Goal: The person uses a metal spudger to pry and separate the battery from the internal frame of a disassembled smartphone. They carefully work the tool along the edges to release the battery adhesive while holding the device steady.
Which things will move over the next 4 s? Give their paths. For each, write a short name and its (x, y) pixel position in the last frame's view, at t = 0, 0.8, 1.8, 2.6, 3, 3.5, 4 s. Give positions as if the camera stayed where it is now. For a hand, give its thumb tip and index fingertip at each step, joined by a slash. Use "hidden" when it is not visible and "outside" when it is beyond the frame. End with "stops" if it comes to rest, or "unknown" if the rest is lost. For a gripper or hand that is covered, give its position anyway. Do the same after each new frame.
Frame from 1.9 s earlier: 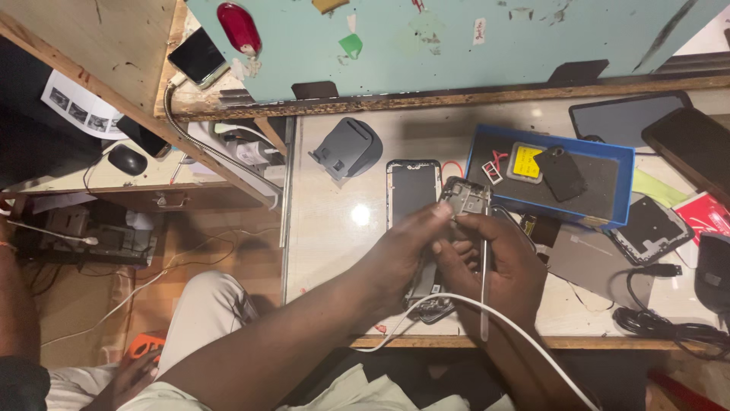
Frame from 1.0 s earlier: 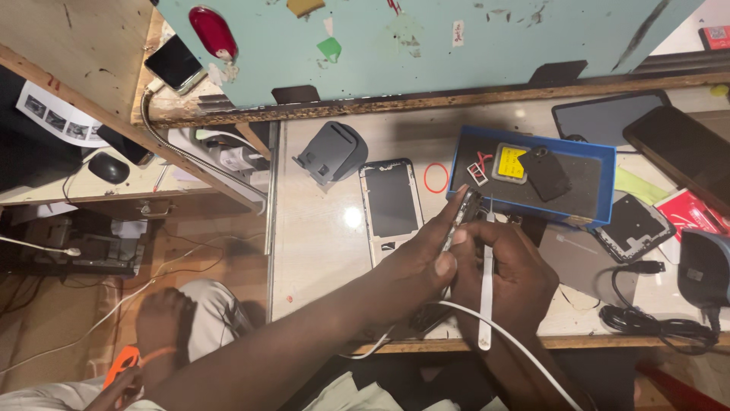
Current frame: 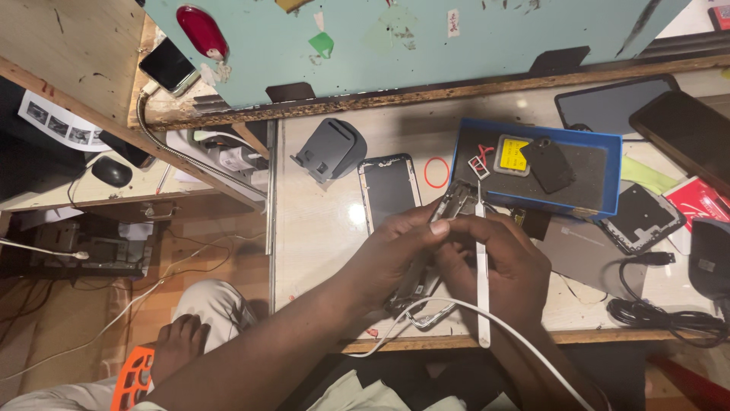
silver phone midframe with handwriting: (432, 250) (439, 251) (435, 241) (410, 220) (425, 233) (437, 220) (530, 202)
phone display panel with flex cable: hidden hidden hidden hidden hidden (417, 214) (397, 211)
metal tweezer-like spudger: (481, 269) (483, 262) (485, 259) (493, 280) (464, 275) (482, 271) (547, 273)
left hand: (438, 228)/(464, 229) (436, 212)/(467, 235) (418, 206)/(447, 213) (379, 181)/(438, 175) (407, 209)/(419, 170) (404, 207)/(419, 168) (422, 239)/(409, 162)
right hand: (439, 245)/(448, 224) (456, 223)/(464, 220) (461, 225)/(469, 220) (459, 257)/(473, 238) (399, 283)/(454, 238) (426, 271)/(465, 234) (491, 263)/(519, 199)

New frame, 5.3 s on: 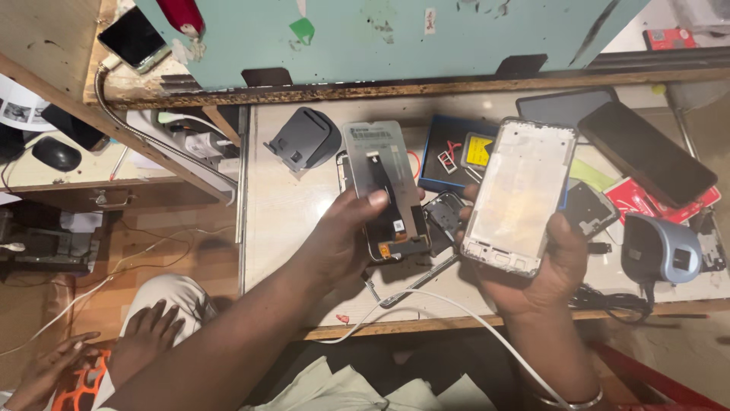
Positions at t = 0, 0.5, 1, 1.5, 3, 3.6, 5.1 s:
silver phone midframe with handwriting: (519, 198) (483, 206) (452, 216) (404, 218) (404, 224) (404, 225) (403, 258)
phone display panel with flex cable: (386, 192) (384, 198) (393, 220) hidden (400, 183) stops
metal tweezer-like spudger: (473, 175) (492, 212) (512, 250) (532, 255) (485, 286) (466, 263) (476, 250)
left hand: (382, 194)/(404, 170) (389, 200)/(373, 154) (397, 204)/(368, 157) (388, 204)/(365, 158) (387, 208)/(367, 163) (387, 210)/(370, 166) (404, 220)/(378, 193)
right hand: (563, 221)/(504, 176) (503, 223)/(486, 191) (474, 228)/(456, 204) (522, 234)/(524, 202) (457, 270)/(464, 256) (441, 244)/(448, 231) (451, 232)/(456, 220)

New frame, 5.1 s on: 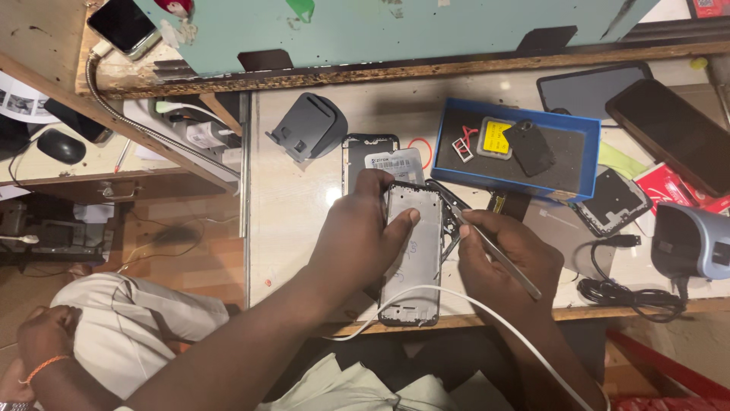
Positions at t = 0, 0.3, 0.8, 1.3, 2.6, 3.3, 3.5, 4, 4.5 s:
silver phone midframe with handwriting: (412, 253) (411, 255) (405, 255) (412, 265) (410, 256) (411, 257) (409, 261) (412, 270) (419, 273)
metal tweezer-like spudger: (492, 247) (490, 244) (496, 249) (508, 251) (506, 260) (507, 256) (508, 257) (536, 249) (532, 256)
left hand: (413, 214)/(386, 183) (413, 215)/(386, 183) (409, 216)/(403, 180) (426, 228)/(435, 198) (412, 224)/(418, 208) (412, 222)/(424, 210) (412, 227)/(427, 214) (416, 236)/(433, 222) (427, 248)/(435, 218)
right hand: (464, 227)/(470, 213) (463, 226)/(468, 213) (466, 228)/(470, 215) (470, 235)/(474, 217) (473, 239)/(484, 220) (474, 234)/(479, 218) (473, 235)/(476, 220) (488, 231)/(482, 222) (477, 235)/(481, 220)

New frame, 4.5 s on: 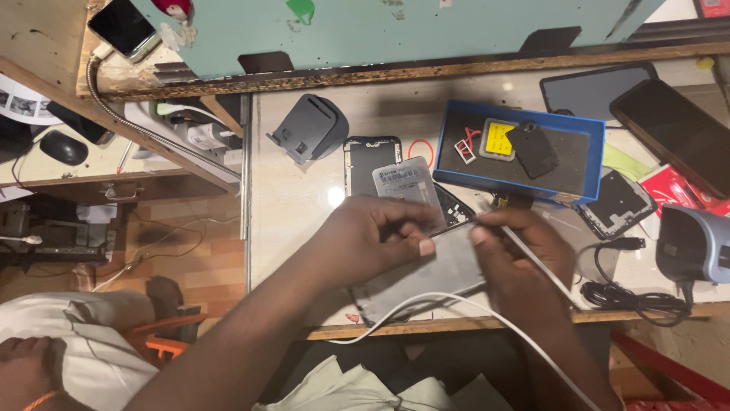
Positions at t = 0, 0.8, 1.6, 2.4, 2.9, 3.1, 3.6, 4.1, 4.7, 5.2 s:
silver phone midframe with handwriting: (420, 275) (438, 210) (398, 232) (398, 233) (399, 233) (399, 234) (397, 234) (400, 236) (405, 202) (400, 210)
metal tweezer-like spudger: (534, 258) (590, 257) (527, 269) (519, 268) (533, 272) (540, 271) (530, 271) (519, 272) (517, 268) (516, 277)
left hand: (428, 250)/(436, 220) (394, 200)/(392, 169) (379, 195)/(350, 176) (378, 196)/(353, 179) (379, 197)/(355, 180) (380, 196)/(357, 181) (379, 197)/(354, 180) (380, 198)/(365, 185) (366, 171)/(349, 142) (376, 169)/(370, 137)
right hand: (478, 237)/(482, 222) (569, 218)/(577, 196) (479, 253)/(486, 242) (476, 253)/(482, 244) (485, 254)/(496, 240) (486, 255)/(496, 241) (481, 258)/(488, 245) (470, 251)/(472, 235) (472, 245)/(472, 231) (467, 256)/(468, 239)

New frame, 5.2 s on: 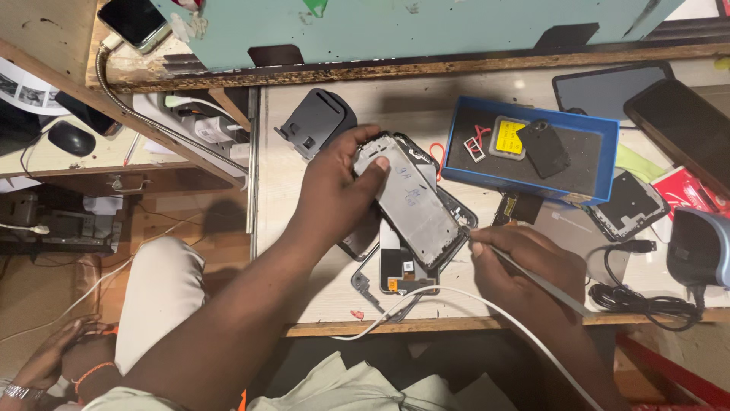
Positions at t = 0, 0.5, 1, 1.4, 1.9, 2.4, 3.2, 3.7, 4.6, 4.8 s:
silver phone midframe with handwriting: (411, 202) (410, 211) (407, 209) (405, 207) (407, 210) (405, 210) stops
metal tweezer-like spudger: (526, 272) (520, 272) (520, 269) (512, 263) (501, 254) (494, 248) (473, 253) (487, 258) (506, 270) (510, 267)
left hand: (387, 159)/(382, 127) (386, 168)/(382, 138) (384, 166)/(379, 135) (382, 166)/(377, 136) (385, 167)/(380, 136) (383, 168)/(378, 137) stops
right hand: (477, 250)/(478, 233) (465, 250)/(466, 240) (465, 254)/(464, 236) (458, 240)/(457, 225) (453, 234)/(452, 217) (448, 232)/(447, 215) (433, 230)/(431, 220) (444, 234)/(442, 219) (459, 247)/(467, 232) (466, 243)/(466, 230)

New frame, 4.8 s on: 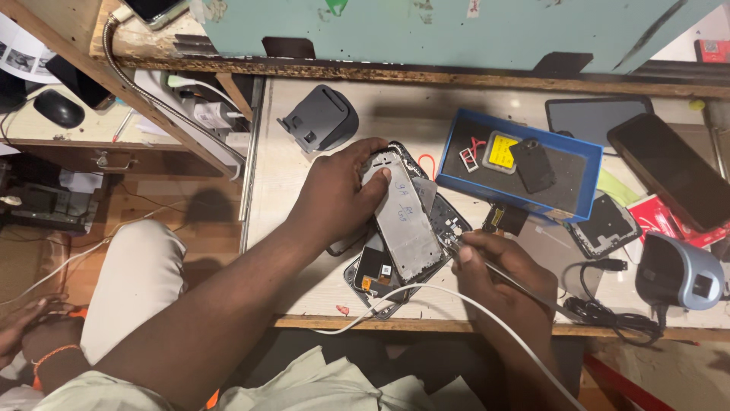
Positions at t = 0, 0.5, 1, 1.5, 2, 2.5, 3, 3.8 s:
silver phone midframe with handwriting: (403, 216) (402, 213) (400, 212) (401, 224) (401, 237) (396, 228) (398, 228) (398, 236)
metal tweezer-like spudger: (505, 277) (497, 277) (480, 242) (493, 261) (469, 251) (467, 257) (463, 283) (429, 226)
left hand: (388, 171)/(383, 142) (388, 170)/(385, 142) (388, 166)/(384, 137) (389, 169)/(400, 151) (395, 180)/(402, 162) (380, 171)/(385, 154) (380, 174)/(385, 155) (384, 181)/(389, 161)
right hand: (465, 252)/(465, 240) (452, 250)/(455, 235) (435, 218)/(436, 203) (480, 262)/(480, 244) (471, 259)/(474, 237) (466, 262)/(474, 246) (464, 296)/(469, 269) (431, 233)/(432, 207)

